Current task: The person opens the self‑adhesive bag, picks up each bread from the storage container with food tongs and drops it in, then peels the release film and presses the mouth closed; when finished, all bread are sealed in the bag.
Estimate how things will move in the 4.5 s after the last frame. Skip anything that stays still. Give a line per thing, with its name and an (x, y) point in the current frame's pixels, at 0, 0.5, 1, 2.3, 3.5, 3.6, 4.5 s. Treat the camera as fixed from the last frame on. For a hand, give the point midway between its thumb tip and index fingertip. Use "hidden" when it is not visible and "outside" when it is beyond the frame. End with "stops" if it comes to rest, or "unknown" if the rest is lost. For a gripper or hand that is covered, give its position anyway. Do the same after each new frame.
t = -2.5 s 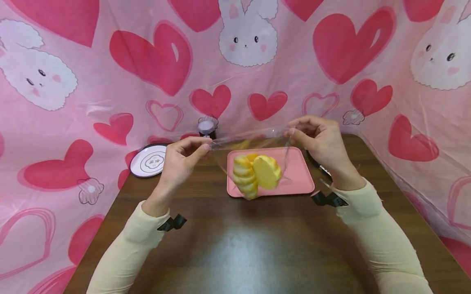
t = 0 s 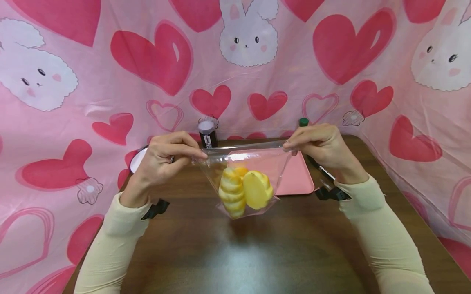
clear plastic bag of bread: (246, 181) (245, 177) (249, 172) (270, 179) (264, 171) (259, 171) (209, 189)
left hand: (196, 155) (200, 152) (204, 152) (264, 157) (218, 162) (213, 158) (172, 165)
right hand: (292, 147) (292, 145) (284, 141) (273, 145) (285, 133) (284, 135) (242, 164)

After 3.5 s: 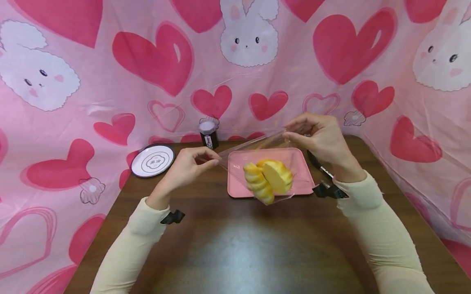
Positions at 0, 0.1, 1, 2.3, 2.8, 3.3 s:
clear plastic bag of bread: (264, 171) (259, 172) (209, 189) (196, 178) stops
left hand: (218, 163) (214, 159) (173, 165) (169, 153) (175, 151) (184, 168)
right hand: (285, 133) (284, 135) (242, 164) (250, 162) (254, 161) (256, 162)

